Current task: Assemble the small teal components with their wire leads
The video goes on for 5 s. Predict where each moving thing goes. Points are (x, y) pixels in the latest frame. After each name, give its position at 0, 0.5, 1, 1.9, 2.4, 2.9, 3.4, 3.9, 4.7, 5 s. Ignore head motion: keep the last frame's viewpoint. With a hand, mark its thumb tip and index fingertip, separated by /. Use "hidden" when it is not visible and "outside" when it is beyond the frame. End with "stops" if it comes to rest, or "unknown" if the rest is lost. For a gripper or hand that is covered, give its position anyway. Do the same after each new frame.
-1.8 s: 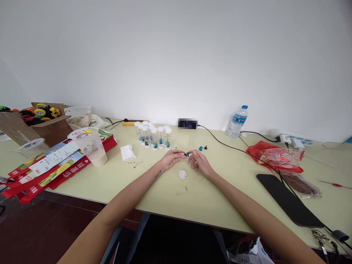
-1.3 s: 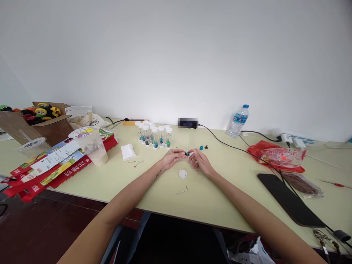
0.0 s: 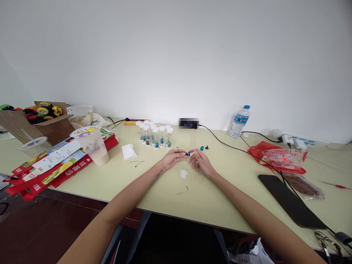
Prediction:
teal component with wire lead: (188, 154) (188, 154) (188, 155) (189, 155) (187, 159) (189, 162) (209, 142) (206, 144) (189, 148) (186, 149)
left hand: (185, 154)/(185, 152) (185, 155)/(186, 153) (185, 156)/(186, 153) (187, 158)/(187, 155) (189, 158)/(192, 156) (186, 153)/(187, 148) (192, 152)/(193, 145) (189, 151)/(189, 144) stops
right hand: (196, 152)/(190, 153) (194, 153)/(189, 154) (192, 155)/(190, 158) (190, 157)/(189, 162) (197, 151)/(193, 155) (198, 152)/(196, 156) (226, 141)/(222, 139) (221, 143)/(218, 141) (206, 152)/(200, 150) (202, 158)/(196, 152)

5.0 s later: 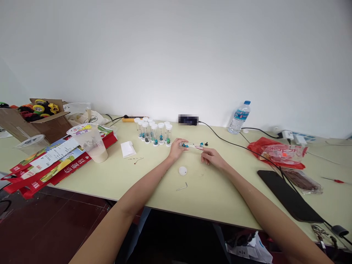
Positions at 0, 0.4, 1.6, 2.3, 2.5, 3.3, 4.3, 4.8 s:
white round cap: (183, 170) (183, 170) (191, 157) (189, 157) (189, 156) (188, 157) stops
right hand: (202, 154)/(196, 149) (203, 152)/(199, 142) (193, 161)/(191, 154) (196, 158)/(190, 159) (196, 159)/(190, 160) (192, 158)/(192, 160) (193, 160)/(192, 161) (209, 147)/(208, 142)

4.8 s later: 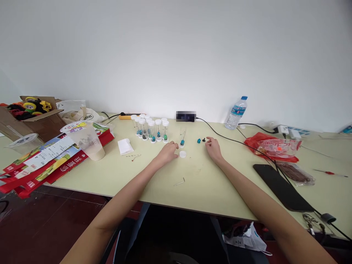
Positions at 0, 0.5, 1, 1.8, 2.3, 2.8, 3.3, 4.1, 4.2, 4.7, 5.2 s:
clear plastic tube: (183, 136) (183, 136) (183, 136) (183, 136) (183, 136) (183, 136) (183, 136) (183, 136) (183, 137) (186, 140) (175, 131)
thin bent wire lead: (180, 183) (182, 181) (185, 180) (192, 151) (199, 144) (215, 137) (212, 139) hidden hidden hidden hidden
small black component: (204, 139) (205, 144) (200, 151) stops
small teal bead component: (199, 141) (199, 141) (199, 141) (199, 141) (199, 141) (200, 140) (191, 151) (168, 154) stops
left hand: (178, 157)/(179, 151) (182, 186)/(182, 183) (179, 178)/(184, 183) (194, 152)/(193, 154) (194, 147)/(195, 147) (200, 142)/(201, 141) (189, 152)/(191, 151) (181, 142)/(178, 134) (184, 140)/(182, 132) (186, 143)/(188, 136) (176, 129)/(174, 124)
right hand: (207, 143)/(206, 138) (206, 142)/(206, 144) (201, 149)/(201, 150) (198, 148)/(197, 148) (205, 143)/(202, 143) (218, 138)/(216, 139) (213, 140)/(211, 141) (209, 142)/(210, 143) (209, 142)/(211, 143) (204, 149)/(206, 153) (204, 148)/(207, 152)

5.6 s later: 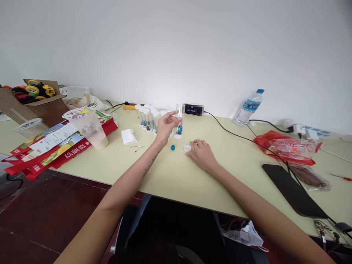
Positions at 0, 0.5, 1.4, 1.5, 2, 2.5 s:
clear plastic tube: (179, 121) (191, 135) (195, 140) (195, 141) (195, 143) (181, 125)
white round cap: (188, 148) (205, 139) (205, 141) (205, 141) (204, 142) (186, 117)
left hand: (181, 119)/(180, 112) (196, 141)/(197, 130) (195, 147)/(199, 135) (195, 147)/(200, 136) (195, 148)/(199, 138) (184, 128)/(182, 121)
right hand: (189, 152)/(190, 145) (204, 143)/(205, 137) (204, 145)/(201, 136) (204, 145)/(200, 137) (203, 147)/(199, 136) (213, 137)/(213, 126)

